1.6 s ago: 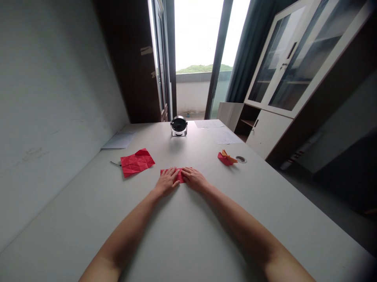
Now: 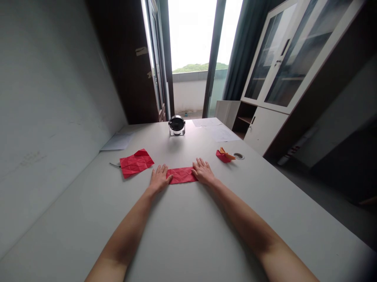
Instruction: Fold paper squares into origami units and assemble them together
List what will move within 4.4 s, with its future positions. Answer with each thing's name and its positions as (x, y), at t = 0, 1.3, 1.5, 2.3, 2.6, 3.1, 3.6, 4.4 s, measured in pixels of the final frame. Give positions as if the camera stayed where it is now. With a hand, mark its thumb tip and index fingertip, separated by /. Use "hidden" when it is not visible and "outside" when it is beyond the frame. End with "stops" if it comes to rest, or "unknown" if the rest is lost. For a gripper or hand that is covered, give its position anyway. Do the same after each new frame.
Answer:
left hand: (172, 175)/(169, 167) (169, 174)/(169, 161) (171, 174)/(172, 161) (175, 177)/(179, 175) (175, 178)/(177, 174) (176, 178)/(179, 174) (176, 178)/(180, 174) (177, 178)/(177, 173)
right hand: (192, 170)/(192, 162) (186, 174)/(184, 167) (186, 174)/(184, 167) (185, 174)/(183, 167) (181, 179)/(176, 172) (184, 174)/(182, 169) (185, 173)/(183, 167) (186, 174)/(184, 165)

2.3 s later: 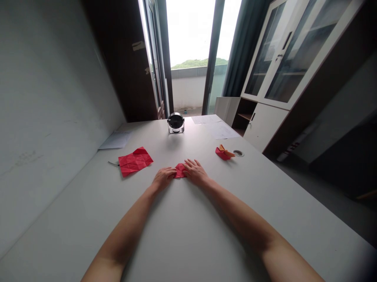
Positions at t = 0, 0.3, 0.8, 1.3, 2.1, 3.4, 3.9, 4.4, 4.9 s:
left hand: (174, 175)/(179, 173) (174, 176)/(176, 172) (175, 176)/(179, 172) (176, 176)/(180, 172) (177, 176)/(176, 171) (175, 176)/(177, 175) (172, 171)/(173, 170) (171, 172)/(172, 170) (177, 177)/(180, 171)
right hand: (185, 172)/(182, 165) (181, 177)/(175, 170) (183, 172)/(182, 167) (184, 171)/(182, 165) (185, 172)/(183, 163) (184, 171)/(179, 167) (185, 169)/(180, 167) (186, 170)/(183, 168) (186, 170)/(184, 169)

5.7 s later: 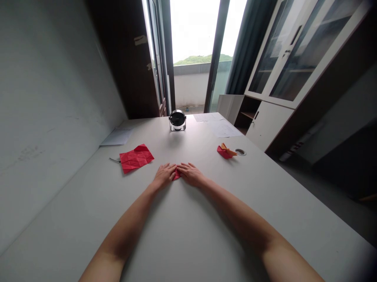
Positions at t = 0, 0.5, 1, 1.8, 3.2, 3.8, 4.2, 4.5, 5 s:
left hand: (175, 173)/(179, 166) (172, 171)/(174, 167) (170, 169)/(171, 165) (170, 170)/(171, 164) (174, 174)/(179, 168) (170, 169)/(174, 166) (175, 169)/(180, 166) (179, 167)/(170, 155) (177, 169)/(178, 162)
right hand: (181, 174)/(175, 169) (185, 171)/(180, 171) (188, 168)/(188, 172) (188, 168)/(189, 170) (184, 171)/(184, 172) (186, 168)/(186, 170) (183, 170)/(183, 170) (185, 166)/(185, 166) (189, 165)/(186, 163)

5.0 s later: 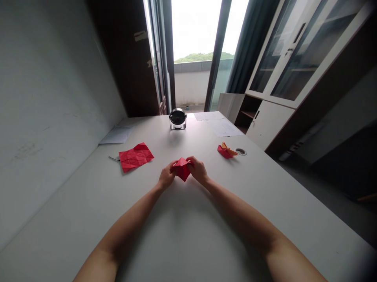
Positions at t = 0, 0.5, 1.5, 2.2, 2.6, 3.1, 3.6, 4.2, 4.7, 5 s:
left hand: (178, 169)/(178, 161) (173, 168)/(175, 160) (180, 178)/(178, 164) (176, 176)/(178, 171) (175, 174)/(178, 173) (173, 171)/(178, 173) (175, 171)/(178, 172) (174, 171)/(173, 173) (174, 172)/(170, 176) (174, 172)/(173, 171)
right hand: (189, 164)/(187, 162) (186, 167)/(181, 163) (182, 177)/(176, 167) (186, 171)/(179, 167) (185, 172)/(179, 169) (191, 175)/(185, 173) (186, 172)/(184, 172) (185, 169)/(184, 171) (185, 168)/(187, 171) (186, 169)/(189, 171)

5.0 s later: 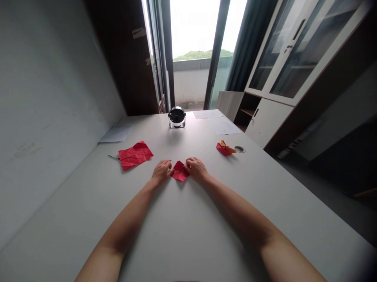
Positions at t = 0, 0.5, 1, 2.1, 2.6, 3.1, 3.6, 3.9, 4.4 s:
red origami paper: (180, 172) (182, 173) (182, 173) (181, 176) (179, 164) (178, 164) (179, 167) (179, 168) (180, 165)
left hand: (173, 170)/(172, 169) (175, 173)/(182, 167) (177, 173)/(180, 165) (177, 170)/(179, 168) (172, 162)/(172, 163) (171, 166)/(175, 162) (175, 165)/(178, 166) (177, 171)/(179, 165) (175, 171)/(179, 160)
right hand: (185, 166)/(188, 168) (186, 167)/(188, 166) (186, 166)/(187, 164) (184, 164)/(185, 166) (185, 163)/(182, 161) (185, 165)/(183, 165) (183, 168)/(183, 170) (183, 168)/(185, 169) (185, 164)/(187, 168)

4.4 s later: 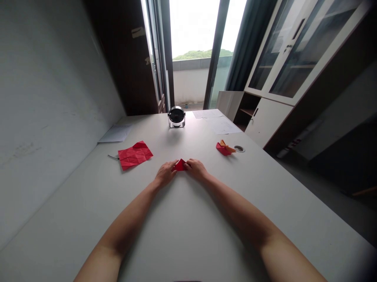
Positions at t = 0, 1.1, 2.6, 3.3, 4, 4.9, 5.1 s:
red origami paper: (180, 165) (182, 169) (177, 163) (176, 166) (174, 178) (176, 179) (178, 178)
left hand: (175, 171)/(179, 160) (179, 172)/(182, 168) (178, 172)/(175, 162) (178, 171)/(175, 163) (175, 170)/(176, 171) stops
right hand: (185, 164)/(187, 168) (187, 164)/(186, 164) (185, 167)/(184, 159) (181, 169)/(176, 162) stops

